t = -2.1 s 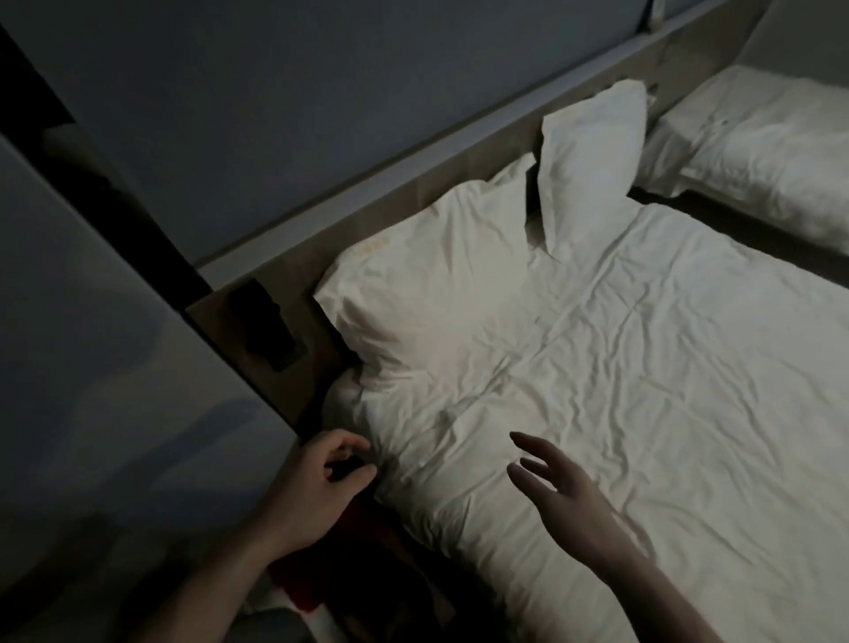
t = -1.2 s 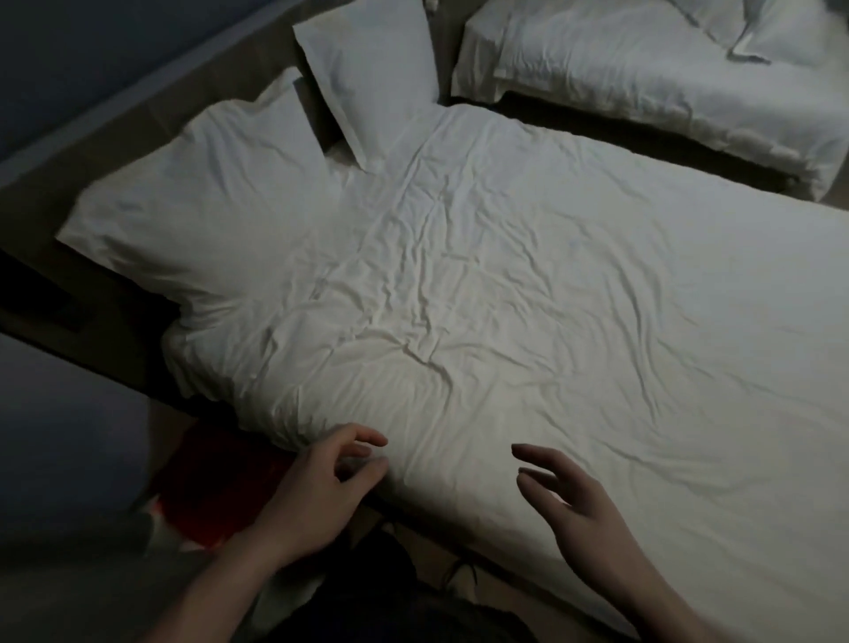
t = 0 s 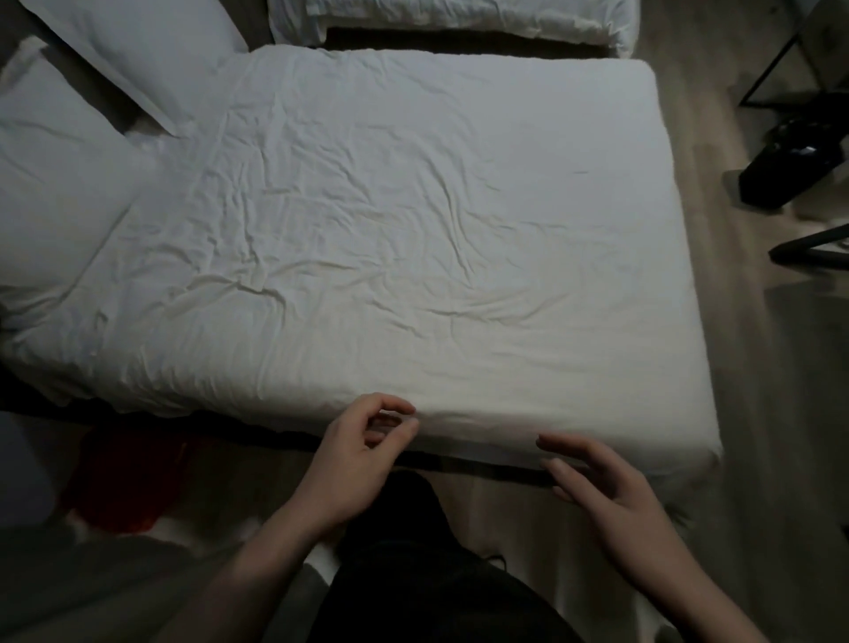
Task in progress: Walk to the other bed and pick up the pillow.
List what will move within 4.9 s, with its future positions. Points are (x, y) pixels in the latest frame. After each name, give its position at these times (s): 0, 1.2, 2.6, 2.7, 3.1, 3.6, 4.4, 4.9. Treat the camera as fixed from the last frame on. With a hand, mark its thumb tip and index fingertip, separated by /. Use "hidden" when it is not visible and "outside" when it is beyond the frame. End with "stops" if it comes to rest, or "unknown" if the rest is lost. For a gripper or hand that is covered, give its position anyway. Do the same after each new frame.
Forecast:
left hand: (414, 424)/(415, 415) (745, 324)/(746, 324) outside outside outside outside outside outside
right hand: (555, 468)/(537, 443) outside outside outside outside outside outside outside

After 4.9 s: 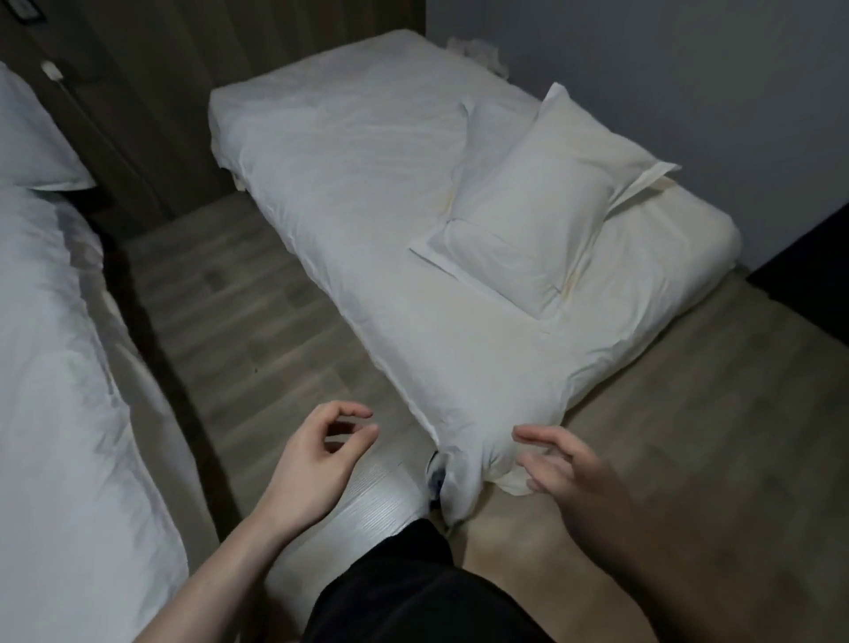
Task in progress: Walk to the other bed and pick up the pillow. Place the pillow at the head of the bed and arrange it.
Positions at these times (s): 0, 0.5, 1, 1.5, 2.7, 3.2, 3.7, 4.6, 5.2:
white pillow with gold lettering: (537, 206) (537, 206) (537, 206) (543, 198) (539, 290) (532, 284) (409, 258) (201, 217) (189, 124)
left hand: (373, 426)/(372, 418) (495, 258)/(492, 257) (494, 250)/(492, 251) (496, 249)/(491, 252) (467, 218)/(500, 184) (458, 230)/(459, 227) (337, 173)/(336, 161) (142, 130)/(143, 116) (131, 31)/(139, 28)
right hand: (520, 459)/(512, 438) (587, 309)/(584, 295) (572, 276)/(574, 276) (544, 241)/(559, 264) (545, 199)/(554, 192) (557, 217)/(576, 207) (460, 149)/(492, 137) (301, 74)/(312, 59) outside

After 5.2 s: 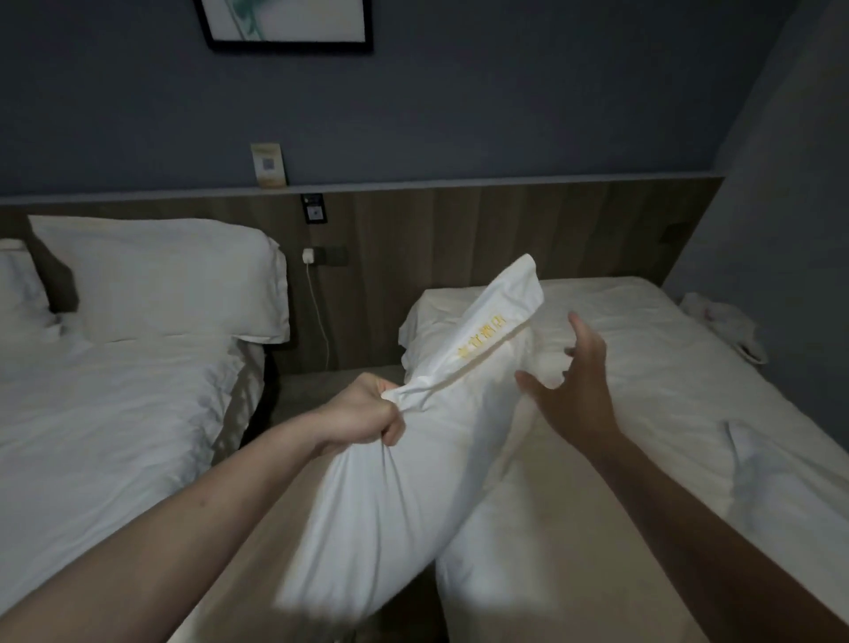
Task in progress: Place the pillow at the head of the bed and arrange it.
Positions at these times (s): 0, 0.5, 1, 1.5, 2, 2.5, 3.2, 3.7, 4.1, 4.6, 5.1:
white pillow with gold lettering: (391, 491) (379, 415) (424, 349) (472, 302) (459, 299) (463, 298) (453, 301) (467, 304) (467, 296) (463, 295) (459, 286)
left hand: (382, 437)/(394, 430) (371, 336)/(385, 323) (367, 285)/(362, 284) (422, 213)/(417, 221) (450, 211)/(448, 221) (452, 212)/(449, 219) (452, 207)/(444, 210) (460, 208)/(455, 217) (458, 203)/(453, 213) (441, 227)/(439, 215) (409, 222)/(407, 226)
right hand: (515, 378)/(568, 322) (437, 297)/(423, 269) (440, 236)/(438, 239) (523, 223)/(521, 221) (528, 221)/(527, 227) (521, 217)/(530, 220) (504, 252)/(501, 259) (524, 243)/(523, 251) (523, 207)/(520, 212) (506, 224)/(519, 222) (487, 231)/(499, 230)

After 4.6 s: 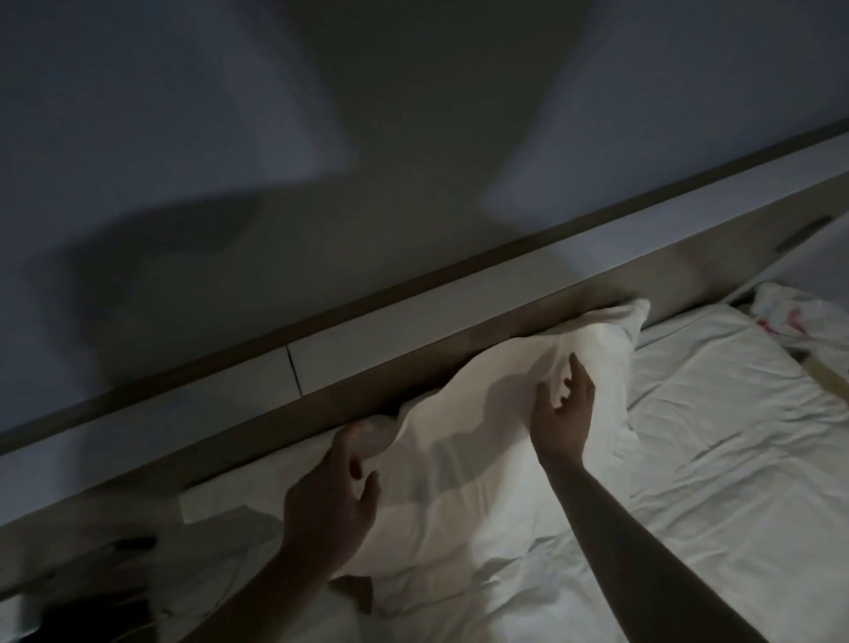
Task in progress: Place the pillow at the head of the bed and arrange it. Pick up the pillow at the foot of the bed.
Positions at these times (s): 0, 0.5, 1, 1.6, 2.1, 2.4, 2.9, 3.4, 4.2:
white pillow with gold lettering: (444, 464) (439, 461) (437, 447) (424, 444) (428, 434) (451, 390) stops
left hand: (380, 478)/(362, 431) (280, 455)/(276, 476) (258, 464)/(255, 502) (245, 476)/(240, 501) (290, 535)/(281, 483) outside outside unknown
right hand: (542, 382)/(570, 361) (499, 416)/(522, 390) (485, 478)/(510, 442) (489, 503)/(515, 465) (505, 605)/(521, 552) outside unknown

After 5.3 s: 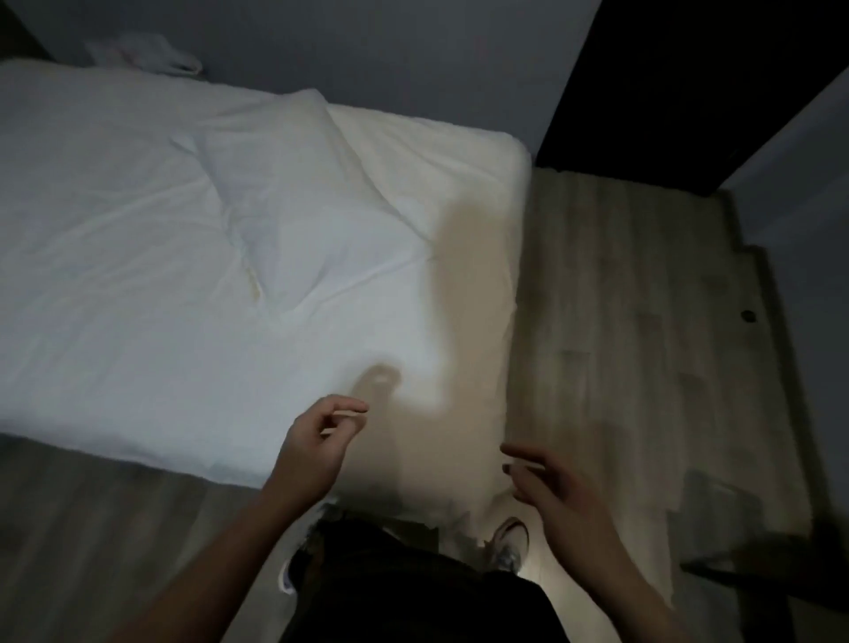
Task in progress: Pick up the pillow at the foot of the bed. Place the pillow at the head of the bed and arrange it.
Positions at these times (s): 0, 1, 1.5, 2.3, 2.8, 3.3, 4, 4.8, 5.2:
white pillow with gold lettering: (299, 206) (299, 206) (299, 206) (373, 157) (492, 171) (488, 109) (428, 18) (322, 32) (291, 14)
left hand: (355, 420)/(367, 416) (449, 274)/(450, 271) (393, 195)/(394, 232) (434, 106)/(445, 122) (577, 124)/(593, 144) (550, 88)/(555, 120) outside/(493, 6) outside outside
right hand: (509, 472)/(499, 453) (561, 217)/(552, 204) (492, 136)/(483, 132) (439, 88)/(434, 98) (537, 114)/(514, 113) (548, 33)/(529, 24) outside outside outside

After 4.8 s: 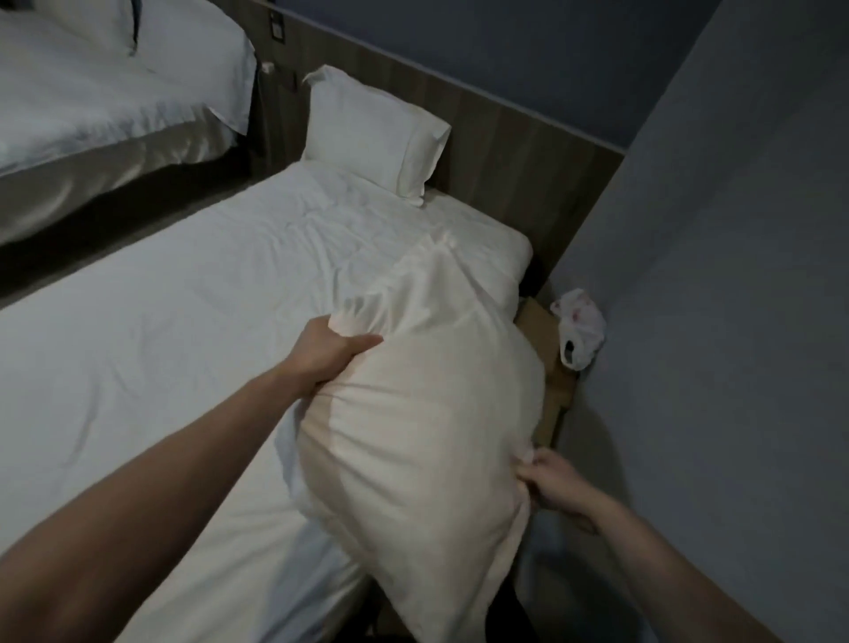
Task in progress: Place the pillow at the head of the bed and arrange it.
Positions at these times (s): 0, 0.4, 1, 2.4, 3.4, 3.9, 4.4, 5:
white pillow with gold lettering: (424, 431) (415, 378) (487, 303) (509, 188) (501, 197) (502, 210) (517, 211) (523, 203)
left hand: (382, 341)/(368, 332) (462, 307)/(446, 298) (507, 223)/(488, 205) (492, 101)/(484, 109) (479, 112)/(475, 117) (479, 150)/(466, 142) (495, 146)/(480, 164) (493, 141)/(495, 148)
right hand: (503, 462)/(509, 475) (524, 308)/(538, 272) (545, 242)/(561, 244) (542, 150)/(558, 152) (524, 143)/(536, 148) (542, 170)/(545, 166) (551, 172)/(552, 179) (570, 159)/(569, 169)

